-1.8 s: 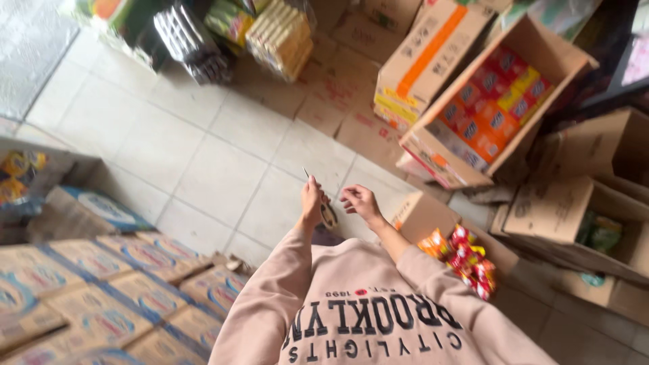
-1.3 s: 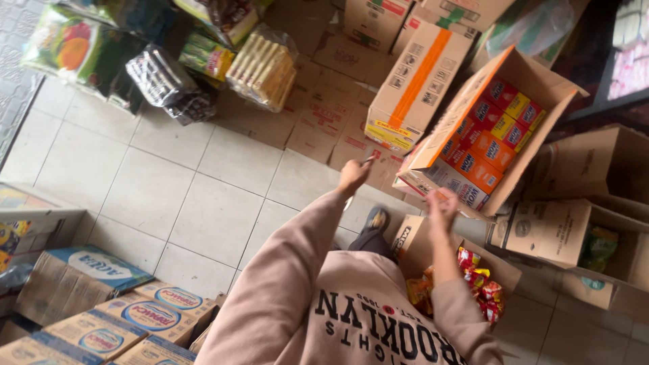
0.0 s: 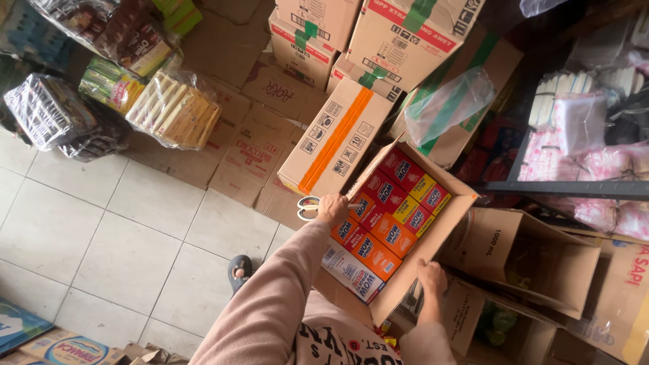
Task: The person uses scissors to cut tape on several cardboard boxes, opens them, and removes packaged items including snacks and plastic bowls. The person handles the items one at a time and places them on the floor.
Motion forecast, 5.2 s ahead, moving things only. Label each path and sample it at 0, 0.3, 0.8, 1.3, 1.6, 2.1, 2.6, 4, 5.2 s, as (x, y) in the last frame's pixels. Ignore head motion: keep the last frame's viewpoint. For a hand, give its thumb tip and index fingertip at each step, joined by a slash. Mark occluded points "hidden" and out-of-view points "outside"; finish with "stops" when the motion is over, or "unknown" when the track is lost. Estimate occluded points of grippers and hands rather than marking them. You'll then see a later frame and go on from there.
white-handled scissors: (318, 208) (302, 214) (273, 206) (163, 215) (118, 234) (127, 243) (139, 192) (163, 153) (308, 196)
open carton of red and orange WOW packs: (389, 223) (378, 224) (369, 217) (266, 175) (186, 171) (161, 197) (149, 159) (182, 152) (182, 152)
left hand: (342, 206)/(340, 210) (328, 215)/(326, 217) (305, 213)/(297, 215) (193, 207)/(192, 209) (133, 224)/(133, 226) (130, 228)/(133, 239) (141, 178)/(143, 188) (148, 129)/(155, 134) (293, 171)/(293, 172)
right hand: (417, 254)/(424, 264) (406, 258)/(416, 264) (388, 268)/(397, 285) (308, 217)/(321, 231) (231, 179)/(246, 189) (185, 155)/(193, 156) (167, 126)/(172, 124) (161, 132)/(163, 130) (298, 200)/(312, 206)

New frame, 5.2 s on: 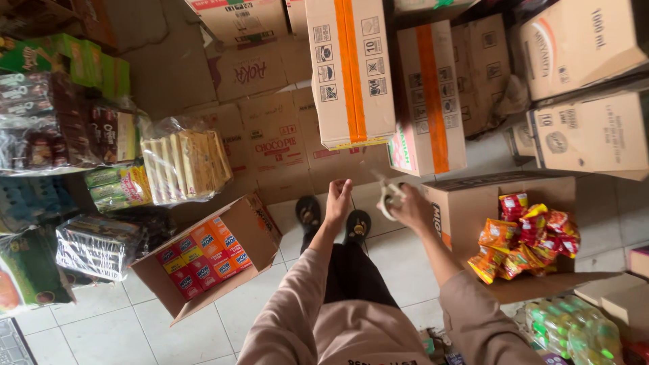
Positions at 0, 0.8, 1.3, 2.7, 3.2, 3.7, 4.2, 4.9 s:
white-handled scissors: (386, 191) (372, 158) (372, 153) (369, 158) (387, 167) (382, 127) (378, 144) (365, 131)
left hand: (348, 180)/(347, 180) (344, 152)/(339, 154) (342, 156)/(337, 159) (331, 166)/(326, 169) (351, 131)/(351, 134) (336, 119)/(351, 138) (342, 118)/(350, 128) (342, 121)/(353, 132)
right hand: (382, 205)/(401, 196) (370, 169)/(388, 163) (366, 163)/(388, 157) (369, 167)/(376, 170) (378, 170)/(383, 180) (378, 142)/(386, 141) (376, 141)/(376, 160) (360, 130)/(359, 141)

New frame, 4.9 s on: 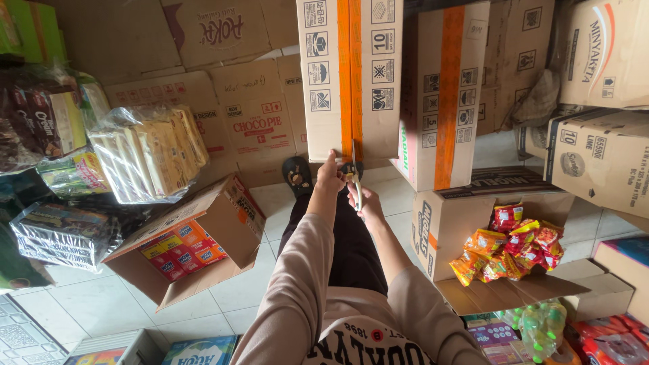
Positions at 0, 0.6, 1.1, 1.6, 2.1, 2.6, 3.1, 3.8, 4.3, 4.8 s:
white-handled scissors: (356, 182) (356, 164) (355, 131) (379, 12) (362, 101) (385, 86) (423, 19) outside outside outside
Energen carton with orange tape: (350, 73) (351, 71) (353, 68) (351, 60) (349, 51) (361, 42) (349, 44) (348, 17) (348, 21) (354, 8)
left hand: (331, 148)/(343, 161) (332, 149)/(343, 160) (333, 149)/(341, 158) (330, 147)/(338, 156) (328, 151)/(338, 148) (327, 143)/(336, 147) (351, 121)/(304, 124) outside outside outside
right hand: (349, 183)/(348, 194) (348, 167)/(349, 179) (349, 136)/(351, 153) (366, 10)/(367, 32) (357, 104)/(358, 127) (372, 93)/(380, 110) (409, 28)/(411, 43) outside/(363, 19) outside outside

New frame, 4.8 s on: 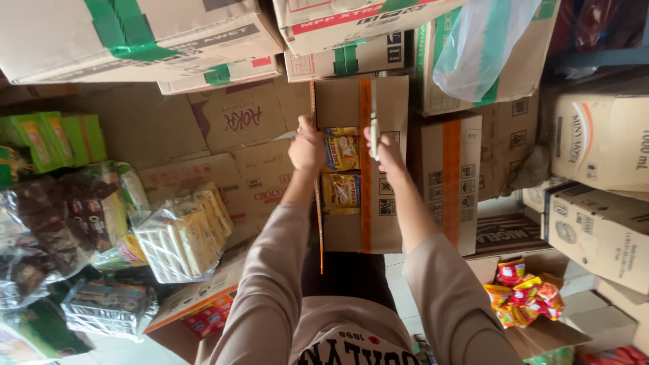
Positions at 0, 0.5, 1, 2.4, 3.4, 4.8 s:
white-handled scissors: (374, 124) (425, 94) (407, 74) (400, 95) (406, 198) (280, 236)
Energen carton with orange tape: (359, 167) (359, 170) (364, 179) (359, 180) (367, 203) (265, 243)
left hand: (319, 135)/(307, 126) (392, 129)/(357, 105) (371, 119)/(360, 116) (439, 200)/(431, 199) (334, 233)/(327, 236) (226, 326)/(225, 331)
right hand: (366, 131)/(365, 144) (444, 108)/(445, 89) (434, 66)/(425, 61) (414, 94)/(415, 95) (398, 213)/(413, 197) (292, 249)/(298, 249)

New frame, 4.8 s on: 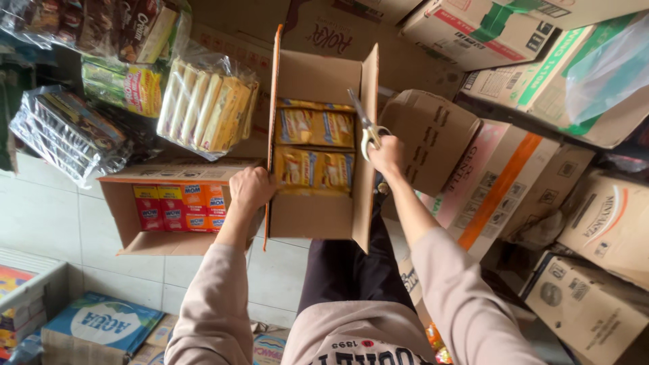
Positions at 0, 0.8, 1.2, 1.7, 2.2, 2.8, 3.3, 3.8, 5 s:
white-handled scissors: (367, 127) (334, 166) (370, 200) (427, 211) (412, 198) (399, 242) stops
Energen carton with orange tape: (316, 148) (318, 178) stops
left hand: (272, 174)/(262, 183) (337, 165)/(335, 161) (376, 192)/(372, 193) (400, 204)/(402, 191) (412, 170)/(418, 160) (386, 210)/(412, 197) (384, 213)/(413, 211) (386, 213)/(414, 215) (391, 210)/(405, 209)
right hand: (370, 145)/(374, 150) (322, 188)/(318, 183) (372, 218)/(365, 219) (414, 219)/(417, 218) (404, 209)/(410, 209) (388, 250)/(400, 248) stops

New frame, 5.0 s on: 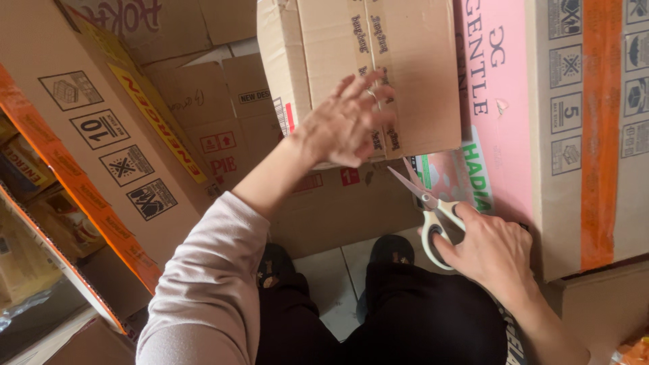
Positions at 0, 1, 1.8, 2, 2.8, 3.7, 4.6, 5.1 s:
white-handled scissors: (430, 205) (395, 202) (410, 197) (413, 197) (598, 158) (588, 166) stops
small brown carton with printed clear tape: (363, 73) (363, 73) (363, 73) (363, 73) (363, 73) (340, 68) (293, 59) (306, 80)
left hand: (362, 143)/(390, 119) (380, 53)/(371, 21) (375, 93)/(380, 61) (355, 149)/(374, 115) (366, 148)/(386, 135) (347, 141)/(333, 146) (123, 92)/(116, 122) (169, 17)/(156, 23)
right hand: (428, 232)/(456, 217) (372, 229)/(419, 230) (415, 223)/(432, 221) (419, 227)/(438, 226) (587, 183)/(607, 181) (390, 104)/(390, 88) (291, 140)/(322, 134) (216, 186)/(257, 186)

